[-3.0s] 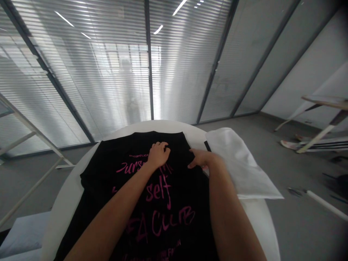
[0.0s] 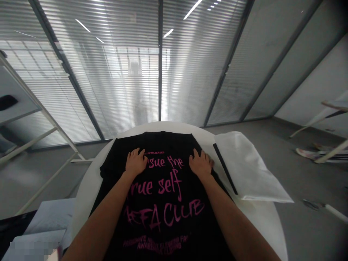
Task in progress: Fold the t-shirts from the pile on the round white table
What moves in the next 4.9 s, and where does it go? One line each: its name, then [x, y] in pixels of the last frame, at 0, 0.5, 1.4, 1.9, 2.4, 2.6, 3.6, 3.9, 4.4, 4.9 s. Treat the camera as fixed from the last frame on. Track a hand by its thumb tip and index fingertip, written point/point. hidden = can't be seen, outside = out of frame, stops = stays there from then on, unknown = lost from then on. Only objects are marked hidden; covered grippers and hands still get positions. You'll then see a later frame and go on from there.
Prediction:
black t-shirt with pink print: [157, 196] [158, 197] [158, 195] [157, 197] [155, 197] [155, 197] [141, 202] [136, 204] stops
left hand: [145, 156]/[144, 149] [145, 157]/[144, 150] [151, 150]/[153, 145] [161, 152]/[165, 144] [157, 155]/[159, 147] [157, 154]/[159, 146] [130, 139]/[131, 128] [118, 149]/[120, 141] [116, 150]/[119, 142] unknown
right hand: [192, 155]/[195, 149] [197, 155]/[198, 148] [186, 157]/[181, 144] [171, 171]/[161, 162] [174, 175]/[173, 169] [173, 178]/[175, 175] [136, 190]/[129, 171] [125, 211]/[120, 193] [158, 170]/[154, 167] [155, 169]/[151, 169]

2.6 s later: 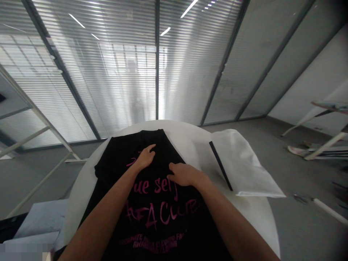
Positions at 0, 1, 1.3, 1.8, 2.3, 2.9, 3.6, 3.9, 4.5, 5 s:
black t-shirt with pink print: [151, 196] [137, 201] [132, 203] [132, 201] [132, 201] [158, 190] [160, 183] [160, 179] [163, 178] [164, 174]
left hand: [154, 153]/[156, 145] [125, 137]/[127, 127] [113, 147]/[116, 140] [111, 149]/[114, 141] unknown
right hand: [169, 176]/[171, 172] [131, 188]/[124, 169] [119, 210]/[114, 192] [155, 168]/[151, 165] [152, 168]/[147, 168] [187, 154]/[182, 153] [183, 161]/[178, 155] [187, 151]/[182, 147] [182, 165]/[184, 156] [190, 157]/[184, 145]

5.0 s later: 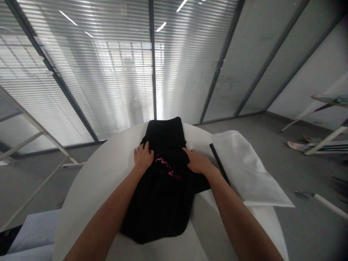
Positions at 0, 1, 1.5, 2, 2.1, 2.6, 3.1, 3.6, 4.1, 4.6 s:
black t-shirt with pink print: [163, 181] [165, 183] [164, 186] [163, 188] [163, 188] [162, 188] [161, 189] [163, 184] [156, 183] [156, 185]
left hand: [151, 150]/[148, 141] [138, 175]/[138, 169] [140, 181]/[137, 167] [129, 197]/[140, 175] [127, 206]/[139, 183] [116, 216]/[135, 193] [131, 185]/[131, 190] [145, 190]/[157, 177] [138, 170]/[142, 165] [131, 167]/[133, 166]
right hand: [190, 162]/[184, 149] [193, 179]/[194, 160] [192, 178]/[194, 164] [198, 170]/[196, 164] [200, 168]/[198, 164] [199, 168]/[196, 165] [184, 190]/[176, 168] [158, 239]/[148, 196] [166, 208]/[161, 179] [184, 196]/[176, 174]

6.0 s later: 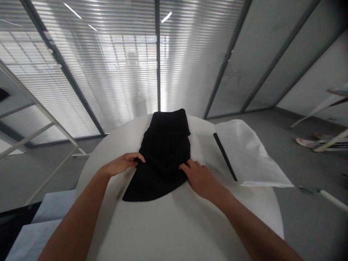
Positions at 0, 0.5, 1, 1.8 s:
black t-shirt with pink print: [163, 158] [161, 161] [162, 167] [164, 172]
left hand: [138, 166]/[146, 164] [136, 160]/[140, 161] [134, 159]/[138, 158] [134, 184]/[138, 190]
right hand: [192, 175]/[180, 169] [182, 178]/[180, 172] [198, 186]/[191, 184] [182, 214]/[178, 211]

